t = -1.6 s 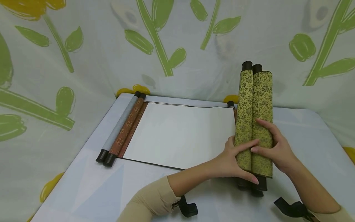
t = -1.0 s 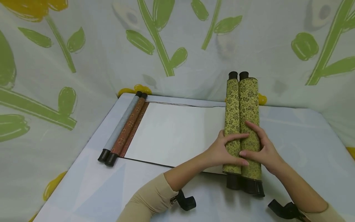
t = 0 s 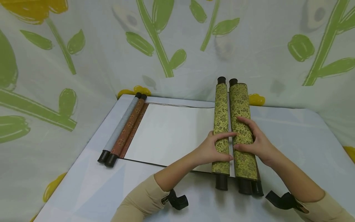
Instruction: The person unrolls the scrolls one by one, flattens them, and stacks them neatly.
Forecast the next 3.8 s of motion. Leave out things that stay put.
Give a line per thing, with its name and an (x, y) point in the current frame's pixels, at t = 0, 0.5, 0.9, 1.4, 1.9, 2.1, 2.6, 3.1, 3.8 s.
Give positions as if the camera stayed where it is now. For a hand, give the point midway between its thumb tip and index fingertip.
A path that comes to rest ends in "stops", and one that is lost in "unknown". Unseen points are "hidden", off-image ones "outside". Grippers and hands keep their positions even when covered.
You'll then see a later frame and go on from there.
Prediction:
left hand: (235, 145) (233, 142) (228, 140) (224, 138) (225, 140) (223, 140) (218, 138) (219, 138) (214, 137)

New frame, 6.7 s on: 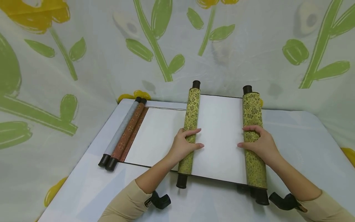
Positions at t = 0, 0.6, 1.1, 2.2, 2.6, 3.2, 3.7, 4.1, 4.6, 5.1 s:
left hand: (201, 137) (194, 136) (195, 135) (186, 135) (187, 133) (178, 131) (180, 131) (174, 130) (171, 132) (166, 130)
right hand: (241, 137) (245, 135) (246, 136) (256, 134) (252, 134) (257, 135) (253, 136) (257, 134) (257, 135) (260, 134)

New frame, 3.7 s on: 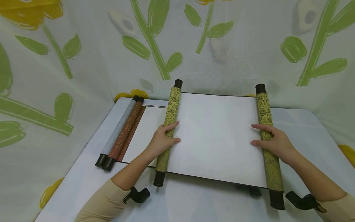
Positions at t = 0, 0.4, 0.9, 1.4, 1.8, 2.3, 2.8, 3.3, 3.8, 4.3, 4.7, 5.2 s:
yellow-green patterned scroll: (216, 136) (215, 136) (214, 137) (213, 137) (212, 138) (211, 139) (211, 139) (208, 139) (205, 140) (206, 139) (204, 137) (199, 139)
left hand: (179, 130) (172, 129) (170, 130) (164, 129) (160, 128) (159, 130) (152, 128) (152, 130) (147, 128) (144, 127) (141, 123) (138, 124)
right hand: (251, 134) (256, 132) (255, 133) (259, 132) (261, 133) (262, 134) (268, 134) (266, 134) (268, 134) (268, 132) (267, 133) (257, 135)

